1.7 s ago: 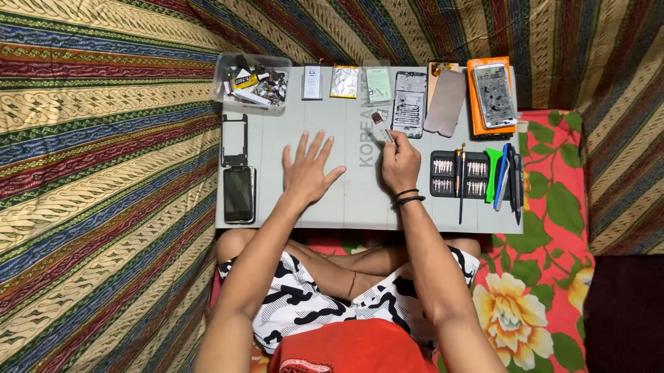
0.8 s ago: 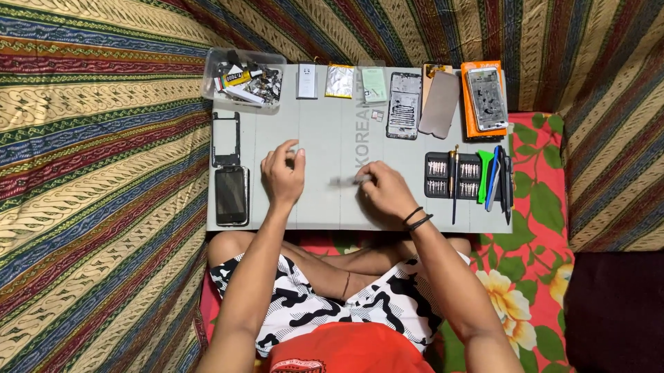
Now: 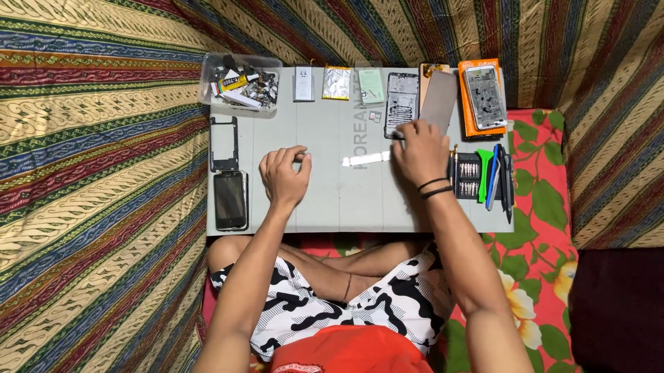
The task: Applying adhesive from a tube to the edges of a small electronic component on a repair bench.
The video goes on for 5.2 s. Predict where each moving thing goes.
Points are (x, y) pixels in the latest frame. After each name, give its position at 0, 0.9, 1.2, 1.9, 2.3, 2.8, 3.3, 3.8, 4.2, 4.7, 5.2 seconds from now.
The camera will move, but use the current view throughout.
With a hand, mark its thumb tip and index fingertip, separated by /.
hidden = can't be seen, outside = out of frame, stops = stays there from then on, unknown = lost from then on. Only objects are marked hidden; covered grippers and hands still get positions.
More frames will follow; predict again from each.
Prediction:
flat metal pry tool: (366, 159) (366, 159) (366, 159) (366, 159) (366, 159) (366, 159) (366, 159) (366, 159) (366, 159) (362, 157) (359, 141)
gray phone midframe with black rim: (402, 105) (402, 103) (394, 108) (307, 152) (304, 150) (304, 153) (306, 155) (290, 150) (287, 147) (290, 148) (288, 142)
thin reflective phone panel: (438, 102) (438, 102) (438, 102) (438, 102) (436, 98) (437, 90) (444, 87) (361, 168) (344, 186) stops
left hand: (308, 156)/(306, 151) (307, 153)/(305, 152) (309, 153)/(306, 150) (303, 153)/(303, 150) (298, 154)/(286, 148) (298, 156)/(287, 149) (297, 158)/(287, 151) (280, 152)/(274, 146) stops
right hand: (398, 145)/(401, 131) (394, 137)/(404, 125) (385, 147)/(399, 133) (359, 166)/(357, 153) (411, 121)/(434, 109) (430, 116)/(436, 105) (457, 112)/(459, 88) (383, 169)/(373, 159) (363, 193)/(355, 187) (382, 154)/(380, 145) (325, 163)/(329, 154)

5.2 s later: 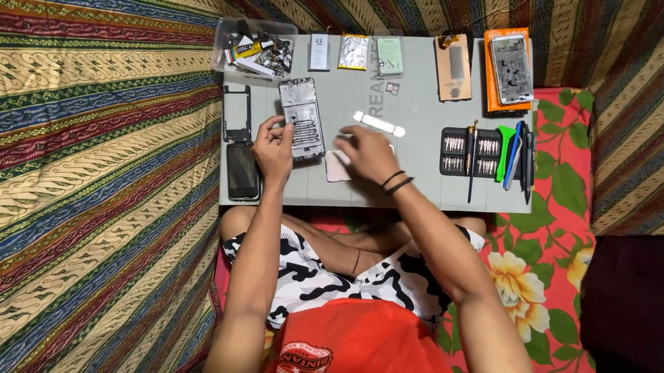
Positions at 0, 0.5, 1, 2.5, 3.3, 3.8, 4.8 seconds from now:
gray phone midframe with black rim: (302, 118) (384, 79) (460, 67) (445, 68) stops
thin reflective phone panel: (345, 166) (345, 166) (345, 166) (358, 163) (359, 128) stops
yellow adhesive tube: (247, 50) (247, 50) (247, 50) (247, 50) (247, 50) (255, 48) (334, 147)
left hand: (291, 124)/(284, 118) (292, 130)/(292, 125) (299, 133)/(300, 129) (302, 131)/(302, 133) (303, 110)/(304, 111) (243, 53)/(247, 41) (353, 145)/(335, 144)
right hand: (339, 142)/(344, 133) (395, 110)/(398, 100) (472, 88)/(474, 81) (356, 179)/(360, 153) (357, 144)/(367, 119) (365, 142)/(373, 126) (363, 144)/(370, 136)

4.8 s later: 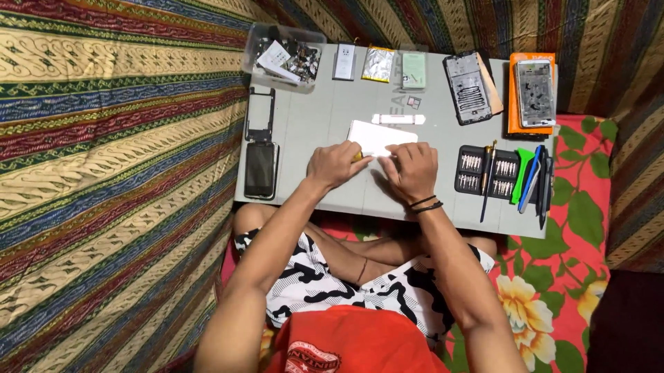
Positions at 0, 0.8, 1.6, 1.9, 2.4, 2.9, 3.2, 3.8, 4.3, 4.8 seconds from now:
small white tube cap: hidden (369, 161) (371, 161) (371, 159) (375, 158) (391, 155) (391, 155) (426, 137) (427, 136) (417, 108)
right hand: (381, 157)/(388, 149) (373, 164)/(376, 165) (371, 163)/(372, 158) (373, 161)/(372, 157) (377, 160)/(374, 155) (390, 155)/(391, 152) (389, 155)/(391, 152) (426, 141)/(432, 136) (425, 142)/(432, 137) (420, 113)/(422, 104)

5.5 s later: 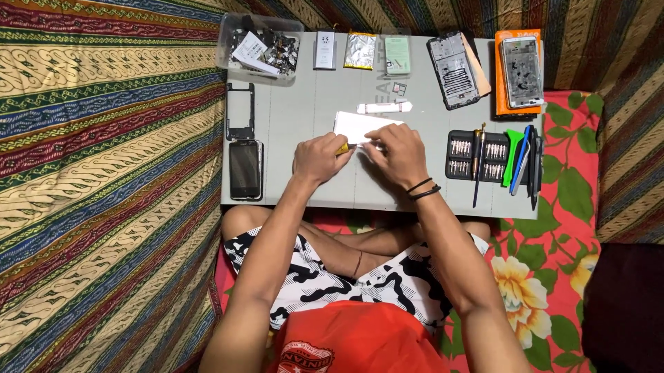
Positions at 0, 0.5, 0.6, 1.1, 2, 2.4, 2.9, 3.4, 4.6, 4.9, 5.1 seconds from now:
yellow adhesive tube: (340, 149) (343, 152) (343, 153) (344, 154) (342, 151) (340, 150) (340, 150) (340, 149) (339, 148) (332, 145) (328, 143)
left hand: (350, 147)/(342, 145) (356, 152)/(344, 148) (360, 157)/(344, 149) (362, 161)/(345, 151) (361, 160)/(346, 147) (361, 158)/(345, 146) (360, 156)/(344, 146) (359, 155)/(344, 145) (350, 148)/(343, 144) (346, 142)/(341, 140) (347, 139)/(338, 138)
right hand: (367, 145)/(368, 138) (364, 152)/(365, 149) (363, 153)/(365, 150) (372, 154)/(373, 153) (366, 158)/(372, 136) (378, 144)/(383, 146) (376, 147)/(381, 149) (387, 143)/(380, 141) (390, 142)/(387, 144) (402, 143)/(394, 156) (399, 143)/(391, 150)

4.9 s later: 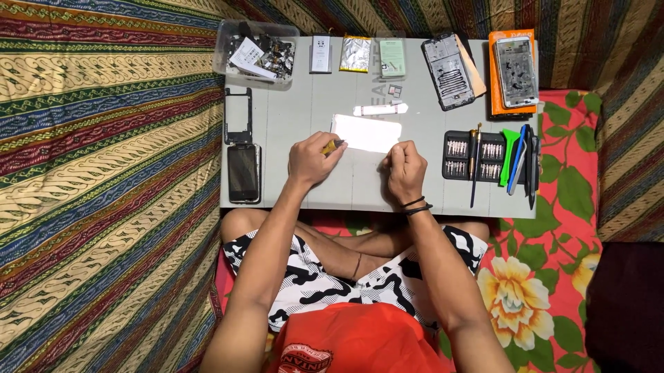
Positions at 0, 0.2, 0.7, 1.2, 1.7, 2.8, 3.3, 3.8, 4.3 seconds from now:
yellow adhesive tube: (329, 148) (325, 146) (318, 146) (298, 140) (299, 139) (350, 142) (348, 146) (363, 135) (362, 138)
left hand: (343, 145)/(337, 142) (343, 141)/(335, 141) (336, 138)/(328, 140) (308, 131)/(308, 133) (310, 130)/(309, 132) (345, 130)/(350, 128) (343, 135)/(348, 131) (366, 162)/(361, 149) (357, 158)/(358, 152)
right hand: (398, 144)/(390, 157) (394, 145)/(387, 152) (407, 140)/(394, 153) (315, 32)/(319, 55) (302, 62)/(288, 33) (367, 148)/(365, 153) (362, 153)/(362, 159) (361, 154)/(360, 158) (362, 154)/(362, 163)

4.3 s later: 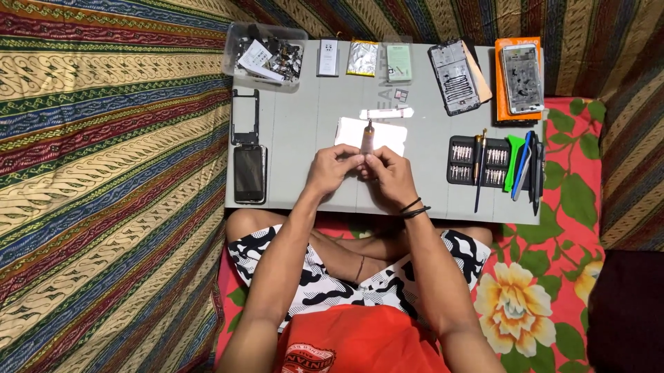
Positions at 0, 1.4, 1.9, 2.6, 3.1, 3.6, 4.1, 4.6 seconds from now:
yellow adhesive tube: (367, 140) (369, 139) (381, 124) (363, 128) stops
left hand: (362, 160)/(362, 154) (363, 161)/(363, 158) (337, 145)/(334, 138) stops
right hand: (367, 156)/(366, 165) (368, 154)/(370, 151) (388, 130)/(384, 140) (370, 130)/(369, 136) (371, 130)/(369, 131) stops

